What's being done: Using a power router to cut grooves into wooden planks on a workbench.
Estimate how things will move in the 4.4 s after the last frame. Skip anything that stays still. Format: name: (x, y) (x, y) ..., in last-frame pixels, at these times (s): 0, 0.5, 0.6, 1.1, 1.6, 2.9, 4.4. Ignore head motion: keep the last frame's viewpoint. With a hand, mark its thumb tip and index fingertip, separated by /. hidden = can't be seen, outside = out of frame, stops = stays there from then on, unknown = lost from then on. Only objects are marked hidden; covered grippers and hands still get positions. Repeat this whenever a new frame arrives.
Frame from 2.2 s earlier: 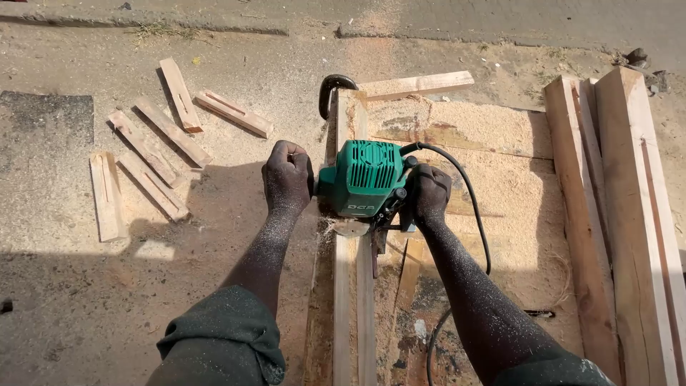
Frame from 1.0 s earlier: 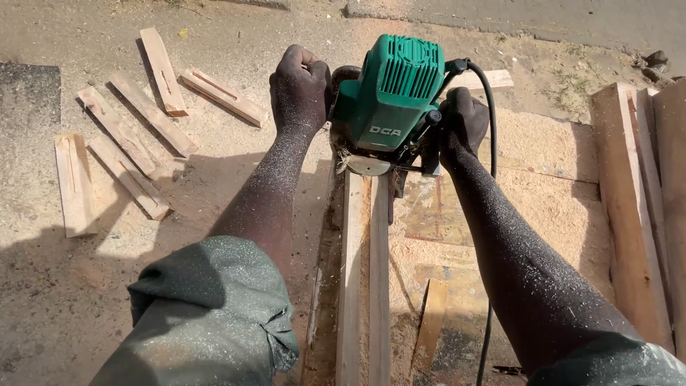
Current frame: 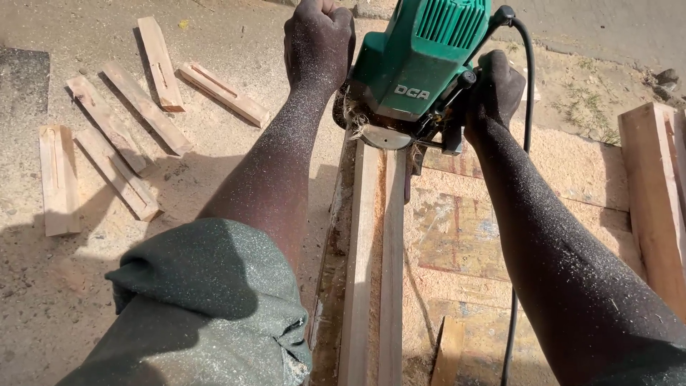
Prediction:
green power router: (423, 64) (420, 80) (415, 95) (415, 259) outside outside outside
left hand: (333, 12)/(334, 33) (332, 31)/(327, 50) (326, 42)/(320, 64) (307, 212)/(310, 227) outside outside outside
right hand: (491, 57)/(479, 74) (493, 75)/(489, 96) (491, 91)/(481, 111) (507, 234)/(479, 256) outside outside outside

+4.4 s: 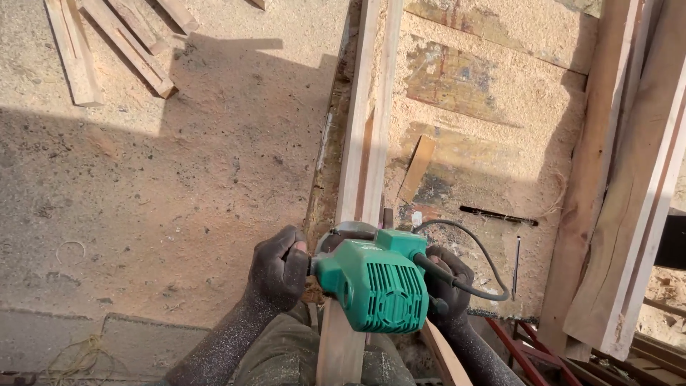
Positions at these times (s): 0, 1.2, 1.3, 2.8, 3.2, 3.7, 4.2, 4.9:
green power router: (375, 283) (403, 72) (404, 60) outside outside outside (393, 122) (383, 267)
left hand: (298, 244)/(296, 260) (333, 24)/(336, 43) (333, 12)/(335, 30) outside outside outside (320, 80)/(323, 98) (298, 241)/(303, 251)
right hand: (435, 263)/(417, 268) (460, 61)/(446, 78) (463, 53)/(450, 70) outside outside outside (452, 115)/(438, 132) (452, 249)/(442, 269)

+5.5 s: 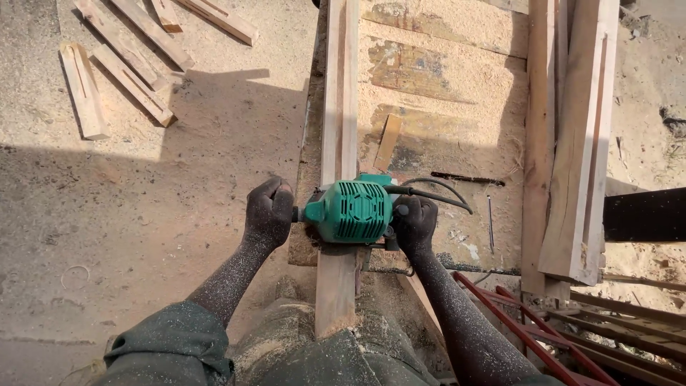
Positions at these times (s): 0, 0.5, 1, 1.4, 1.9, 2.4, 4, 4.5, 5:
green power router: (354, 212) (353, 214) (359, 182) (361, 185) (361, 218) (371, 213) hidden hidden (516, 349)
long grooved wooden plank: (340, 150) (340, 150) (340, 150) (340, 150) (340, 150) (340, 150) (332, 65) (467, 124) (499, 106)
left hand: (280, 186)/(289, 201) (279, 188)/(288, 203) (289, 151)/(290, 167) (290, 157)/(292, 173) (286, 188)/(280, 206) (302, 182)/(307, 205) (409, 156)/(364, 140) (605, 100)/(556, 84) (608, 181)/(591, 168)
right hand: (409, 195)/(396, 210) (408, 192)/(398, 208) (407, 171)/(404, 181) (414, 173)/(407, 182) (412, 199)/(426, 223) (422, 208)/(420, 221) unknown

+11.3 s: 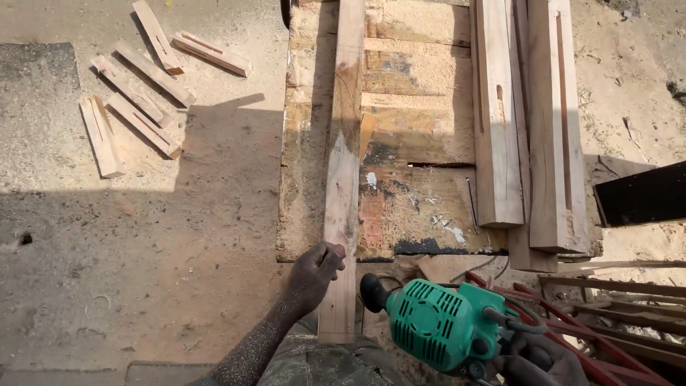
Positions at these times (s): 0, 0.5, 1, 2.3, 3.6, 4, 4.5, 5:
green power router: (439, 325) (368, 255) (364, 210) (290, 214) (380, 314) (346, 278) (328, 191) (339, 177)
long wooden plank with dark patch: (344, 161) (342, 141) (342, 141) (342, 132) (344, 146) stops
left hand: (339, 249)/(343, 259) (292, 215)/(306, 241) (288, 164)/(305, 189) (332, 171)/(322, 181) (568, 324)/(582, 314) (454, 184)/(451, 181) (258, 151)/(267, 170) (266, 142)/(274, 161)
right hand: (498, 360)/(519, 365) (414, 252)/(418, 267) (415, 205)/(417, 224) (345, 220)/(343, 214) (397, 339)/(407, 338) (396, 295)/(423, 309) (371, 193)/(376, 196) (394, 169)/(389, 177)

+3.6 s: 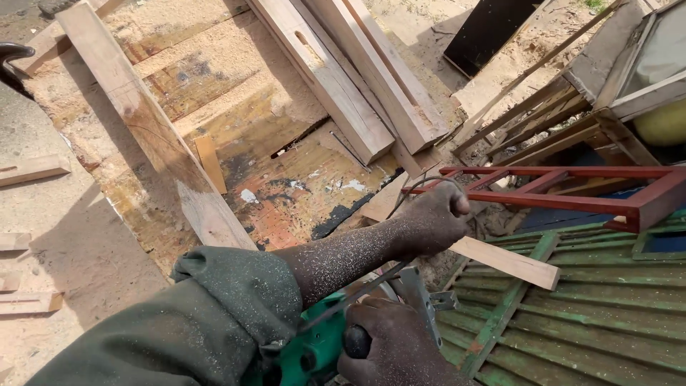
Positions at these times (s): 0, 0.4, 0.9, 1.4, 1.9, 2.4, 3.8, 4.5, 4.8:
green power router: (316, 345) (253, 354) (185, 272) (186, 248) (196, 274) (206, 262) (111, 90) (77, 69) (67, 64)
left hand: (458, 226)/(462, 210) (262, 210)/(266, 199) (70, 295)/(101, 303) (64, 284)/(95, 294) (77, 311)/(101, 301) (114, 282)/(142, 288) (10, 95)/(39, 109) outside/(8, 80) outside
right hand: (344, 355)/(354, 344) (311, 327)/(342, 318) (228, 241)/(237, 239) (238, 196)/(241, 206) (237, 226)/(249, 237) (240, 213)/(254, 238) (140, 55)/(157, 74) (89, 57)/(102, 60) (90, 43)/(110, 48)

